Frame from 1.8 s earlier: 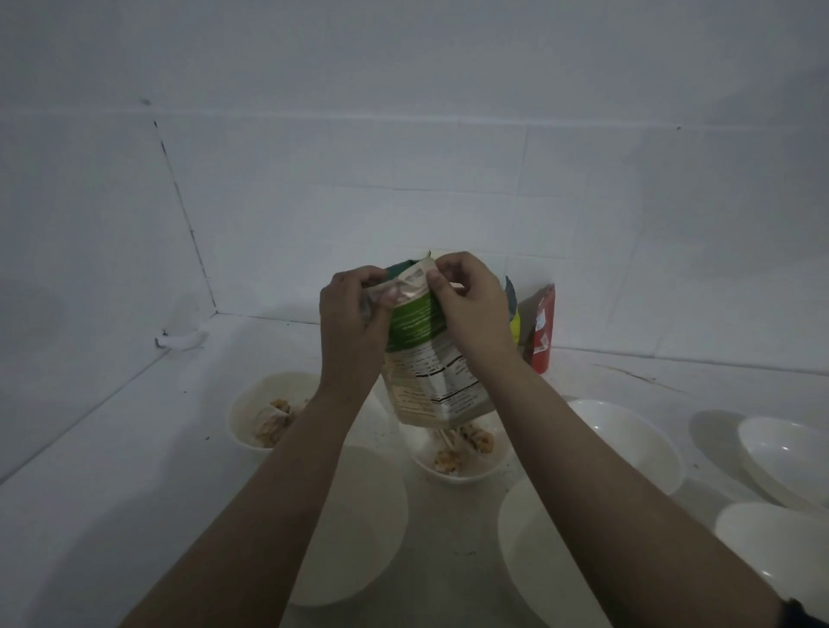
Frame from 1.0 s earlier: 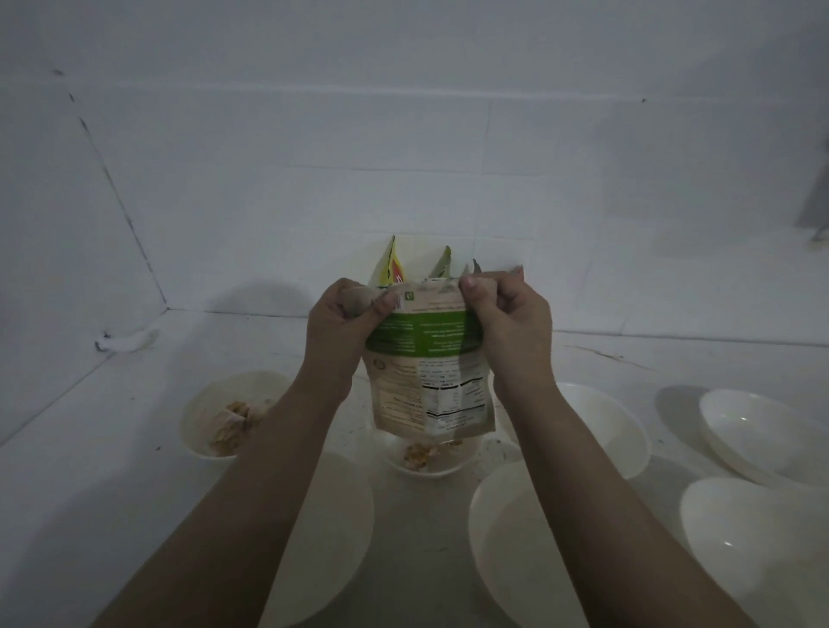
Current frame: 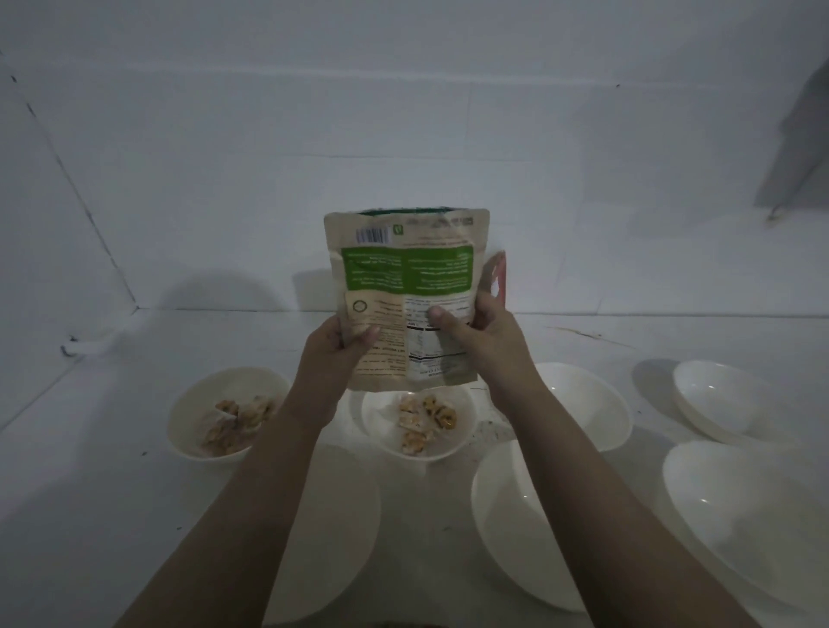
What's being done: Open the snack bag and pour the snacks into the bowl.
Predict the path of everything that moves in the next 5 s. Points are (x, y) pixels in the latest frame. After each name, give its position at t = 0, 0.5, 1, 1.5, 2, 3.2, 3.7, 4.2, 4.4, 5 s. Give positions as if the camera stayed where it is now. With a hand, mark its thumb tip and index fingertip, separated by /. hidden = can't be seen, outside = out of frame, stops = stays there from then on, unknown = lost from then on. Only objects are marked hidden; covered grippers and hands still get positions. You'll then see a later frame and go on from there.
tan and green snack pouch: (408, 300) (492, 297) outside outside outside outside outside stops
left hand: (377, 332)/(382, 319) (432, 333)/(429, 308) outside outside outside outside outside outside outside (424, 326)/(415, 290)
right hand: (433, 313)/(436, 301) (525, 345)/(528, 338) outside outside outside outside outside outside outside (513, 303)/(502, 297)

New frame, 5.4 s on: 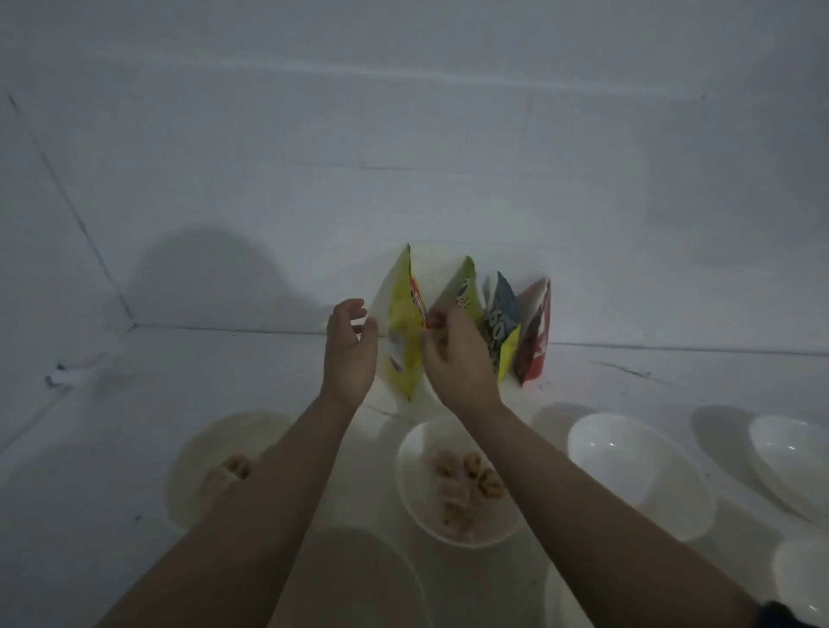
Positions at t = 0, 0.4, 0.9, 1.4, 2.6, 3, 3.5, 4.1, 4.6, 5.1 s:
yellow snack pouch: (407, 324) (403, 319) (466, 278) outside outside outside outside outside outside outside
left hand: (368, 317)/(364, 303) (384, 302)/(410, 316) (418, 264)/(411, 268) outside outside outside outside outside outside outside
right hand: (425, 330)/(428, 318) (398, 322)/(420, 306) (491, 270)/(486, 264) outside outside outside outside outside outside outside

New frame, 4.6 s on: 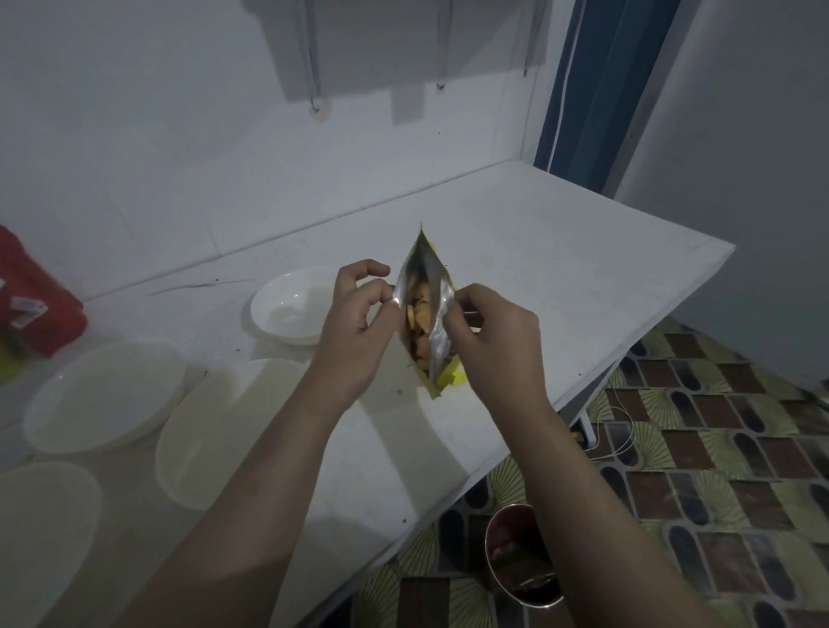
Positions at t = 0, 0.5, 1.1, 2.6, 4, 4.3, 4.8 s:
yellow snack pouch: (426, 320) (430, 317) (431, 290) outside outside outside outside
left hand: (397, 303)/(399, 321) (397, 282)/(406, 296) (369, 281)/(396, 287) outside outside outside outside
right hand: (452, 304)/(448, 318) (471, 271)/(457, 285) (486, 258)/(472, 273) (48, 253)/outside (6, 293)/(5, 263) (33, 295)/(22, 293) (74, 316)/(60, 315)

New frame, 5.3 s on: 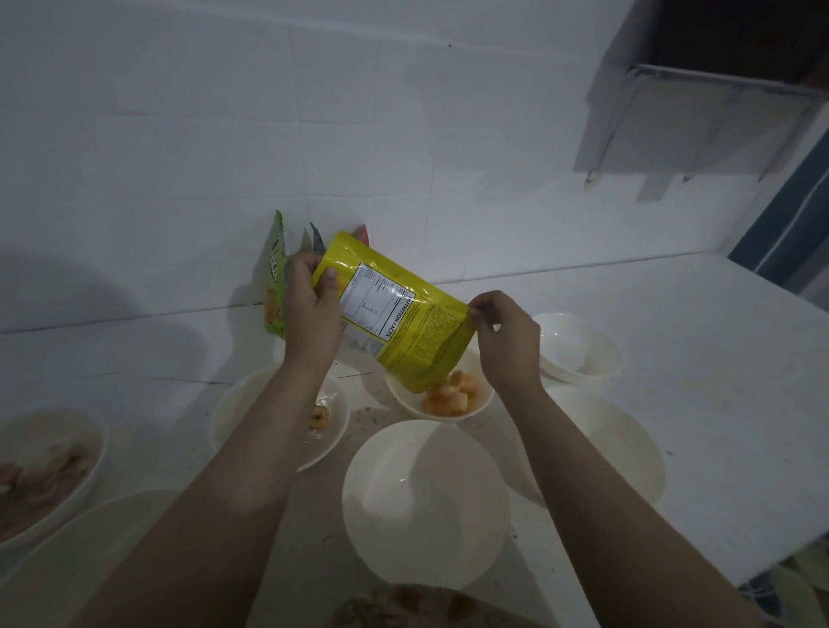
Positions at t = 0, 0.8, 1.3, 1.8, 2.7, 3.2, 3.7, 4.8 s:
yellow snack pouch: (395, 312) (382, 304) (368, 297) (372, 307) (364, 305) (369, 294) (442, 289) (568, 291)
left hand: (330, 267)/(327, 266) (316, 265)/(314, 262) (293, 263)/(294, 259) (296, 266)/(295, 263) (291, 268)/(291, 265) (290, 262)/(289, 261) (360, 257)/(360, 255) (524, 254)/(518, 257)
right hand: (481, 312)/(472, 309) (471, 299)/(460, 296) (462, 282)/(453, 280) (463, 290)/(453, 295) (453, 285)/(445, 288) (463, 271)/(454, 272) (531, 262)/(523, 263) (624, 285)/(617, 286)

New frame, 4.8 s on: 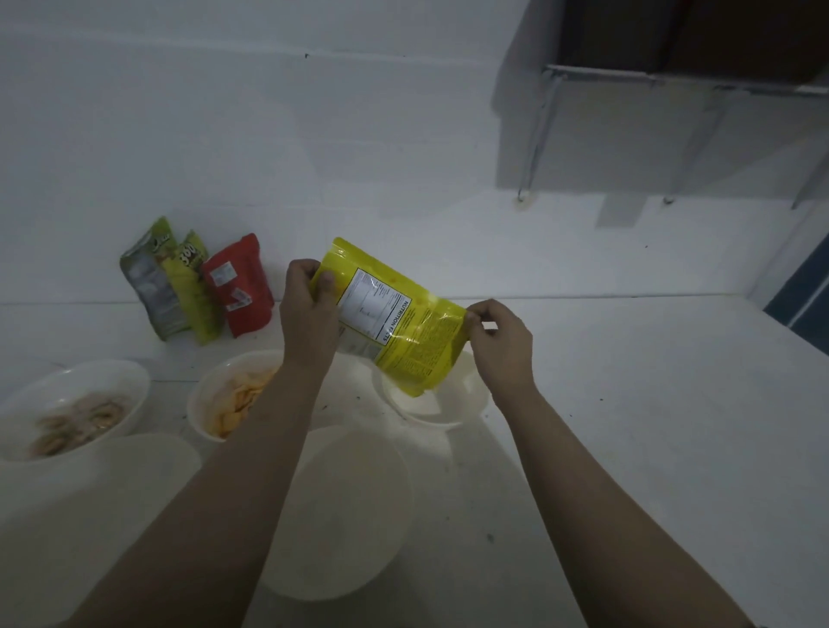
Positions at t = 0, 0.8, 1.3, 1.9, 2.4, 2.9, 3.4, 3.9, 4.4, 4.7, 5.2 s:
yellow snack pouch: (389, 317) (381, 308) (386, 312) (402, 316) (429, 317) (434, 306) (442, 314) (444, 313) (424, 300) (406, 292) (438, 259)
left hand: (324, 271)/(324, 274) (311, 265)/(313, 266) (335, 264)/(335, 268) (377, 270)/(354, 255) (398, 286)/(391, 275) (409, 271)/(398, 265) (411, 287)/(402, 271) (409, 345)/(415, 322) (385, 276)/(388, 265) (363, 278)/(368, 265) (405, 297)/(341, 248)
right hand: (475, 319)/(464, 319) (472, 313)/(463, 316) (424, 291)/(418, 287) (419, 252)/(415, 253) (480, 264)/(475, 263) (495, 287)/(474, 282) (501, 263)/(490, 272) (507, 267)/(497, 271) (455, 298)/(464, 286) (441, 334)/(446, 324) (496, 320)/(500, 307)

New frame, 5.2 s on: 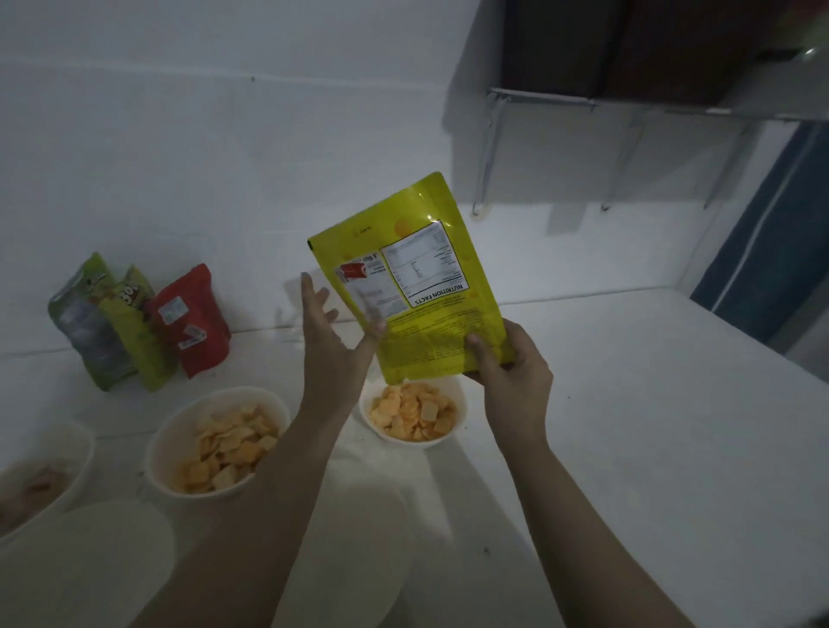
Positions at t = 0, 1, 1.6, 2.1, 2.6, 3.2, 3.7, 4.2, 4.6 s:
yellow snack pouch: (414, 281) outside outside outside outside hidden hidden hidden hidden
green Deka snack pouch: (88, 322) (88, 322) (88, 322) (88, 322) (88, 322) (88, 322) (88, 322) (99, 305) (49, 286)
left hand: (382, 320)/(312, 275) outside outside outside outside (47, 399)/(43, 349) outside (84, 304)/(125, 315) (29, 273)/(86, 285)
right hand: (476, 336)/(479, 323) outside outside outside outside (133, 387)/(119, 364) (25, 333)/(39, 323) (60, 311)/(101, 304) (6, 276)/(8, 281)

